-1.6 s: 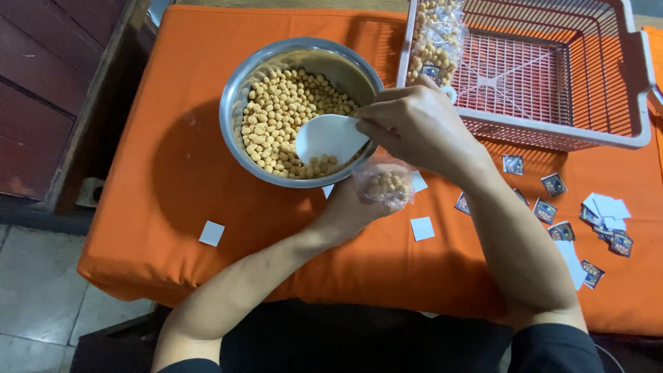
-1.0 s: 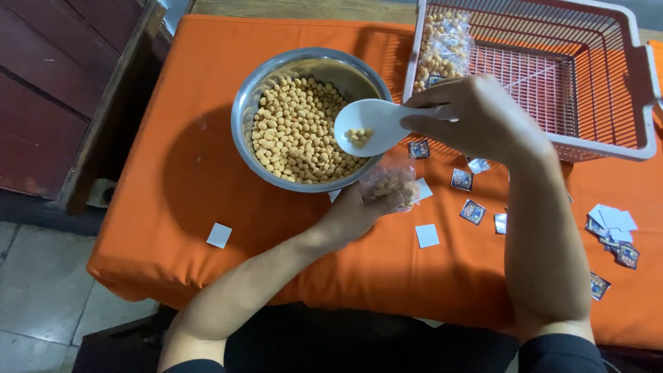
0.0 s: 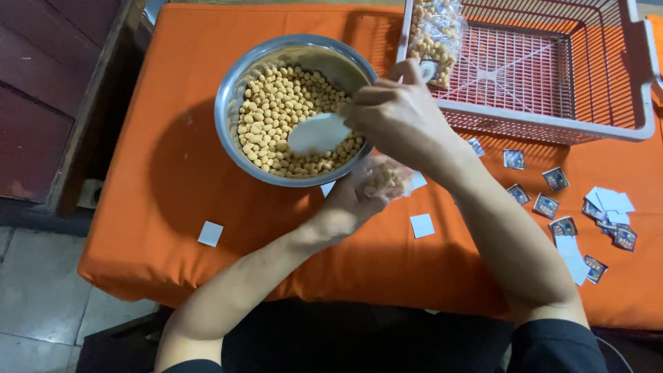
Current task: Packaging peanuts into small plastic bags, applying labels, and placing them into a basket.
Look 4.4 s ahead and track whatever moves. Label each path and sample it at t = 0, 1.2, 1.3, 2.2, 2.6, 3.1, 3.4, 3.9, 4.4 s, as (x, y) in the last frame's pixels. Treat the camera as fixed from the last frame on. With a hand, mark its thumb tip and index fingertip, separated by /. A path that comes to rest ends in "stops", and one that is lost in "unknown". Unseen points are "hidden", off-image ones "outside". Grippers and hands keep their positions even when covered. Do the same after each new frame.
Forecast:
white plastic spoon: (329, 130) (398, 114) (401, 126) (332, 138) (354, 119) (371, 97) (373, 94) (374, 90) (399, 125)
left hand: (389, 193)/(400, 167) (399, 187)/(396, 158) (399, 190)/(396, 166) (399, 198)/(398, 161) (406, 190)/(409, 183) (394, 188)/(393, 160) (397, 190)/(400, 161) (399, 191)/(402, 164) (399, 191)/(396, 164)
right hand: (342, 119)/(345, 114) (428, 114)/(420, 92) (427, 122)/(426, 105) (345, 125)/(348, 119) (379, 105)/(375, 102) (393, 93)/(391, 77) (396, 88)/(394, 76) (399, 88)/(394, 75) (420, 120)/(425, 107)

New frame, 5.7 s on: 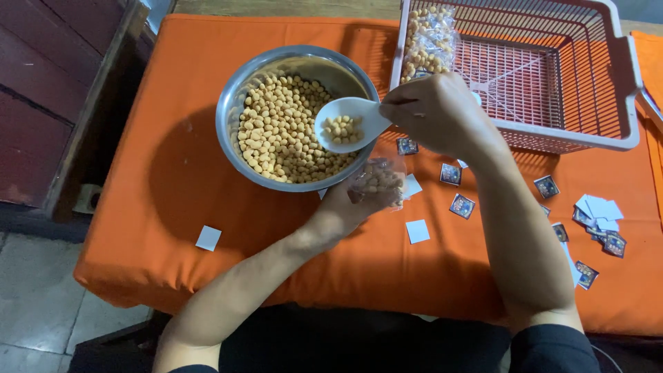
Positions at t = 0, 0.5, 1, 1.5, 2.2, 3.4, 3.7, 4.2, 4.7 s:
white plastic spoon: (363, 120) (392, 133) (398, 128) (399, 148) (339, 124) (408, 137) (404, 140) (346, 136) (349, 136)
small clear bag of peanuts: (378, 183) (376, 189) (376, 183) (379, 183) (379, 187) (393, 192) (390, 185) (392, 189) (397, 183)
left hand: (397, 199)/(391, 165) (392, 191)/(393, 174) (390, 190)/(380, 158) (394, 198)/(387, 165) (391, 207)/(386, 165) (402, 210)/(394, 174) (401, 208)/(399, 179) (399, 208)/(401, 171) (398, 207)/(390, 161)
right hand: (386, 112)/(381, 106) (415, 134)/(414, 118) (422, 122)/(423, 113) (415, 138)/(416, 133) (353, 108)/(357, 114) (434, 135)/(433, 121) (424, 129)/(432, 123) (360, 122)/(368, 99) (400, 213)/(397, 163)

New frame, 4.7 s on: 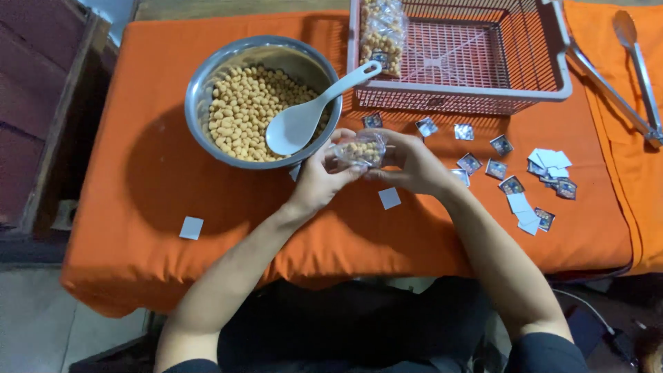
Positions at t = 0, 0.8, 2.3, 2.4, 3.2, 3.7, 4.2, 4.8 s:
small clear bag of peanuts: (360, 151) (365, 152) (366, 165) (365, 165) (371, 174) (378, 181) (380, 186) (383, 190)
left hand: (365, 173)/(353, 132) (371, 170)/(359, 136) (365, 165)/(363, 141) (364, 164)/(363, 142) (396, 184)/(392, 180) (401, 198)/(391, 199) (397, 200)/(395, 200) (399, 204)/(403, 191)
right hand: (367, 178)/(357, 132) (370, 177)/(364, 157) (374, 165)/(371, 145) (374, 168)/(372, 147) (364, 175)/(360, 146) (361, 179)/(359, 154) (374, 159)/(373, 146) (413, 152)/(409, 109)

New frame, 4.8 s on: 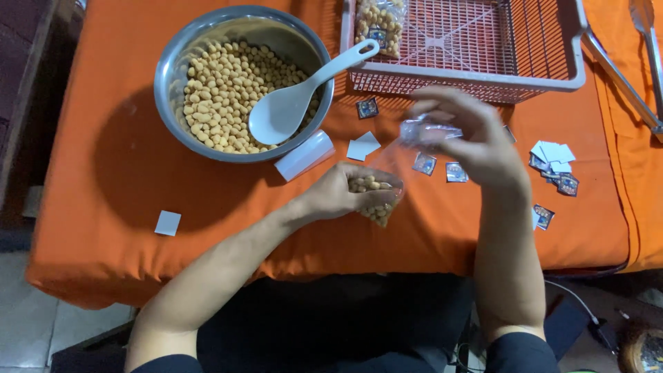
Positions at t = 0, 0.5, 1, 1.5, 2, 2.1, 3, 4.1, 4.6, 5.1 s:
small clear bag of peanuts: (381, 184) (381, 183) (371, 177) (359, 158) (360, 169) (359, 167) (360, 164) (363, 177) (367, 169) (360, 156)
left hand: (398, 201)/(403, 186) (395, 200)/(400, 189) (393, 181)/(398, 165) (379, 160)/(378, 147) (379, 158)/(382, 155) (375, 167)/(377, 151) (379, 181)/(380, 148) (384, 199)/(388, 175) (367, 187)/(377, 159) (372, 176)/(371, 139)
right hand: (417, 144)/(414, 93) (436, 110)/(438, 72) (437, 127)/(442, 99) (360, 189)/(383, 97) (361, 194)/(370, 102) (362, 196)/(377, 96) (356, 196)/(365, 98) (363, 224)/(344, 140) (360, 182)/(348, 139) (359, 179)/(354, 177)

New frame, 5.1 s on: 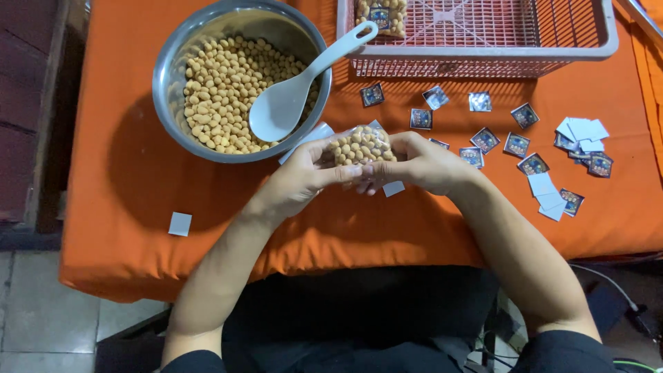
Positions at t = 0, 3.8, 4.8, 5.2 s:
small dark square label: (372, 94) (385, 106) stops
left hand: (369, 172)/(369, 131) (425, 338)/(432, 339) (365, 128)/(367, 108) (365, 129)/(367, 110)
right hand: (356, 175)/(352, 173) (383, 115)/(378, 90) (384, 112)/(381, 95) (385, 114)/(385, 102)

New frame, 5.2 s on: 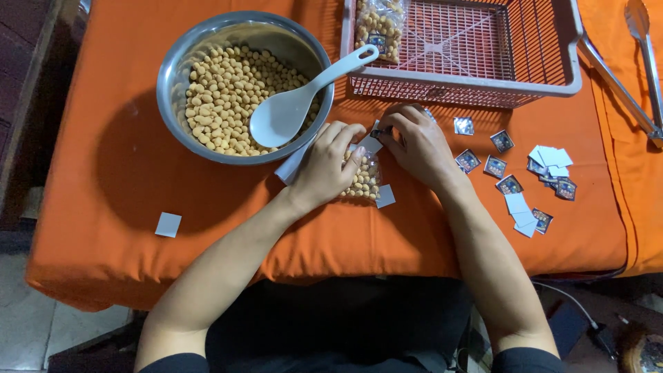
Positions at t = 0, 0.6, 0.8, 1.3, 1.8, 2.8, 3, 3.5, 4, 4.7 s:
small clear bag of peanuts: (359, 177) (357, 177) (354, 177) (350, 179) (342, 177) (349, 176) (349, 175) (352, 175) (357, 183) (407, 68)
small dark square label: (380, 130) (388, 136) (380, 147) (348, 170) (355, 162) (350, 174) (349, 171) (348, 173) (350, 184) (413, 73)
left hand: (363, 149)/(365, 132) (356, 163)/(365, 144) (350, 187)/(357, 152) (352, 197)/(350, 158) (350, 162)/(343, 159) (344, 177)/(352, 145) (348, 179)/(353, 147) (348, 191)/(357, 143) (352, 198)/(361, 142) (364, 173)/(358, 135)
right hand: (381, 137)/(381, 126) (391, 142)/(382, 114) (387, 147)/(383, 123) (356, 165)/(365, 147) (361, 157)/(372, 143) (358, 171)/(354, 150) (354, 173)/(355, 144) (356, 173)/(357, 134) (361, 187)/(348, 124) (422, 79)/(404, 23)

